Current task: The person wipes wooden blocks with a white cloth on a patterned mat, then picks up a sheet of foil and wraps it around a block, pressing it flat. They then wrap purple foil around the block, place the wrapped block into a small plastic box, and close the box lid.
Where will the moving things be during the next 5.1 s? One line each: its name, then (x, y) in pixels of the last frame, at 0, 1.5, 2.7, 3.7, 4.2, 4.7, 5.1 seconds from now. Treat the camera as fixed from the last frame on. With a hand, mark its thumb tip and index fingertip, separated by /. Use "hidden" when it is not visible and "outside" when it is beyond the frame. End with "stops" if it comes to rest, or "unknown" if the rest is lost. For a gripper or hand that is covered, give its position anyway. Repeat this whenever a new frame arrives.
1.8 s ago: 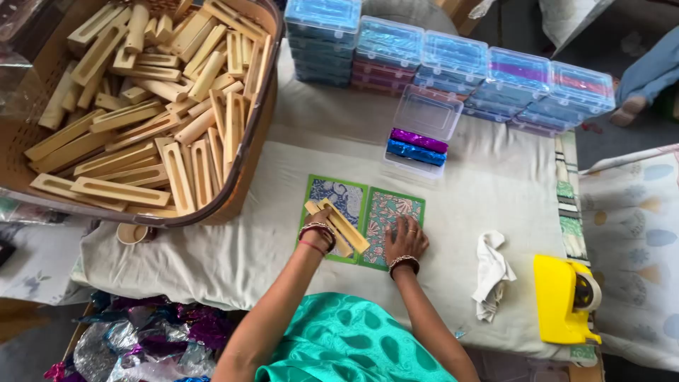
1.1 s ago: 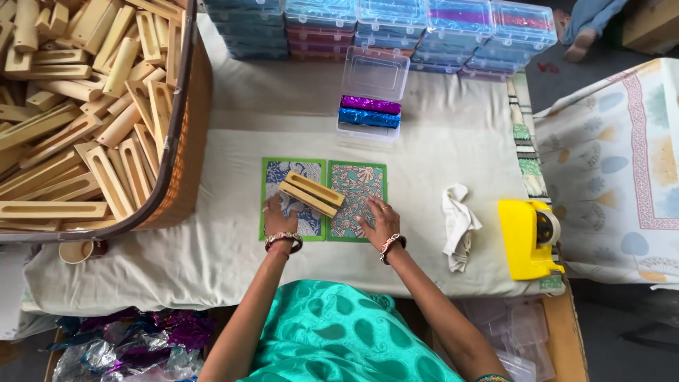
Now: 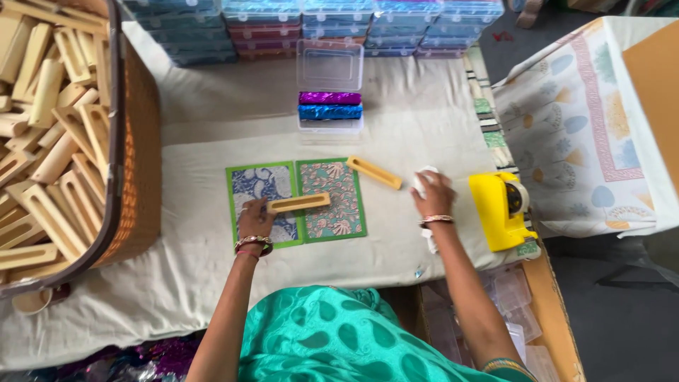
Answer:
white cloth: (426, 193) (287, 206) (294, 189) (261, 219) (285, 191) (296, 176) (280, 191)
left hand: (272, 212)/(265, 197) (278, 231)/(273, 219) (281, 228)/(274, 214) (277, 233)/(272, 219) (281, 230)/(274, 214) (267, 217)/(282, 230) (270, 221)/(282, 228)
right hand: (413, 190)/(416, 175) (307, 212)/(301, 207) (312, 216)/(297, 191) (289, 237)/(267, 226) (307, 212)/(288, 196) (314, 200)/(301, 181) (302, 214)/(284, 197)

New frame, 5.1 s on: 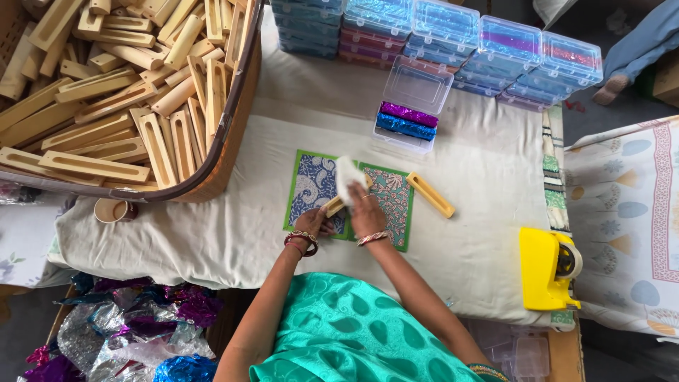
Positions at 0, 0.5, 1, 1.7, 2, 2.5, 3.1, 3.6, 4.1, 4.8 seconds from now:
white cloth: (349, 179) (370, 183) (363, 189) (329, 206) (365, 192) (370, 200) (358, 214) (369, 210) (370, 219) (366, 204)
left hand: (323, 206)/(330, 216) (331, 214)/(329, 218) (330, 215)/(329, 218) (329, 223)/(326, 211) (332, 219)/(326, 219) (329, 216)/(328, 214) (328, 211)/(327, 215) (328, 212)/(327, 215) (329, 211)/(321, 208) (332, 223)/(329, 210)
right hand: (357, 208)/(347, 187) (366, 201)/(366, 187) (361, 203)/(355, 196) (337, 226)/(326, 213) (371, 195)/(364, 183) (364, 200)/(371, 185) (361, 209)/(363, 192) (373, 205)/(370, 192) (359, 207)/(367, 197) (376, 212)/(372, 191)

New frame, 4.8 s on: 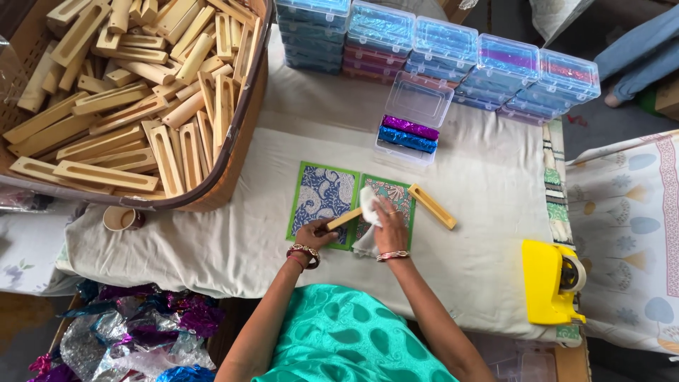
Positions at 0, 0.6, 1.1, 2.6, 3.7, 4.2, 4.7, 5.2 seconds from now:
slotted wooden block: (349, 216) (347, 212) (338, 199) (330, 210) (344, 213) stops
white cloth: (368, 214) (371, 220) (373, 229) (323, 209) (333, 226) (360, 224) (344, 232) (332, 232)
left hand: (335, 233)/(332, 220) (330, 227)/(329, 230) (339, 203)/(332, 196) (304, 207)/(310, 209) (316, 225)/(320, 231) (322, 219)/(329, 239) (318, 220)/(327, 240) (316, 220)/(328, 238)
right hand: (379, 222)/(375, 201) (379, 208)/(379, 193) (372, 209)/(382, 211) (337, 226)/(330, 203) (344, 244)/(336, 222) (369, 212)/(370, 189) (353, 222)/(341, 217) (338, 233)/(328, 226)

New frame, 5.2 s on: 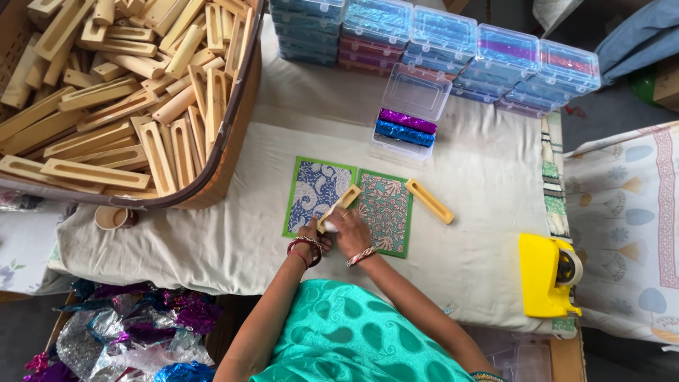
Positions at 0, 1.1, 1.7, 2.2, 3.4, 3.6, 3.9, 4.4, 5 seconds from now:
slotted wooden block: (338, 208) (307, 187) stops
slotted wooden block: (430, 201) (363, 210) (360, 209) (362, 208) (354, 200) (352, 201) (355, 199) (351, 204) (349, 207)
white cloth: (331, 226) (370, 210) (376, 220) (347, 217) (350, 204) (374, 199) (339, 206) (372, 201) (364, 195)
left hand: (315, 214)/(327, 232) (342, 231)/(334, 199) (338, 227)/(335, 212) (335, 228)/(335, 212) (332, 213)/(331, 217) (332, 212)/(332, 219) (332, 212)/(332, 218) (327, 206)/(330, 226) (325, 207)/(330, 226)
right hand: (337, 227)/(327, 220) (376, 217)/(366, 201) (382, 214)/(375, 206) (350, 231)/(345, 217) (364, 223)/(349, 202) (382, 209)/(377, 184) (348, 228)/(336, 204) (371, 205)/(379, 180) (362, 220)/(364, 191)

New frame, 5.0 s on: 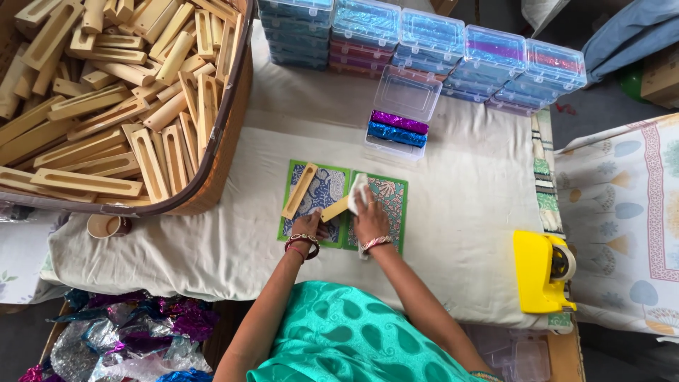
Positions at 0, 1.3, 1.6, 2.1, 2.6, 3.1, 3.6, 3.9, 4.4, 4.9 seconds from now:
white cloth: (358, 194) (359, 205) (369, 220) (348, 204) (354, 228) (355, 233) (346, 216) (347, 235) (325, 208) (325, 208)
left hand: (319, 207)/(324, 226) (323, 219)/(327, 225) (327, 210)/(321, 206) (343, 211)/(344, 205) (330, 214)/(319, 204) (340, 220)/(342, 193) (333, 220)/(336, 191) (333, 218)/(331, 193) (328, 216)/(320, 199) (324, 221)/(313, 191)
right hand: (357, 218)/(358, 190) (361, 200)/(365, 182) (373, 204)/(378, 195) (345, 206)/(347, 195) (363, 206)/(369, 201) (358, 208)/(362, 198) (352, 218)/(346, 205) (358, 210)/(355, 197) (335, 227)/(322, 206) (337, 224)/(323, 206)

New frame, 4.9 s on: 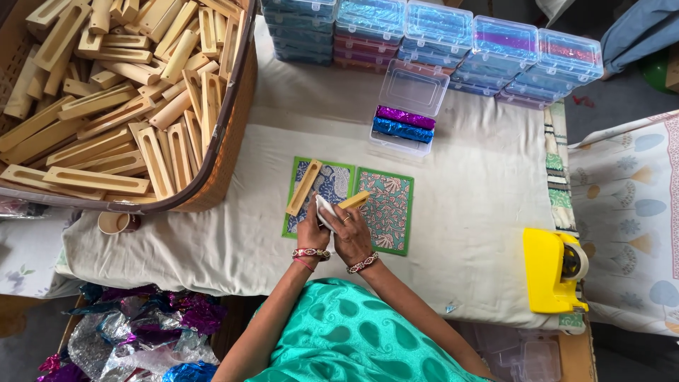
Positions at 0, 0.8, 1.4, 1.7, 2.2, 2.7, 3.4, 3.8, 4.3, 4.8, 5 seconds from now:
white cloth: (325, 210) (354, 228) (355, 225) (358, 207) (363, 218) (341, 218) (357, 220) (351, 204) (359, 228) (324, 218) (347, 200)
left hand: (325, 223)/(314, 193) (323, 218)/(319, 201) (347, 219)/(343, 201) (353, 215)/(345, 200) (358, 218)/(353, 202) (337, 219)/(330, 203) (330, 214)/(331, 224) (339, 222)/(335, 214) (334, 219)/(327, 215) (328, 225)/(322, 209) (332, 227)/(327, 213)
right hand: (337, 226)/(322, 208) (372, 210)/(376, 202) (366, 214)/(361, 200) (368, 215)/(362, 198) (376, 222)/(368, 210) (352, 221)/(344, 197) (363, 202)/(368, 199) (361, 219)/(353, 192) (378, 208)/(372, 189) (341, 235)/(326, 212) (359, 218)/(343, 194)

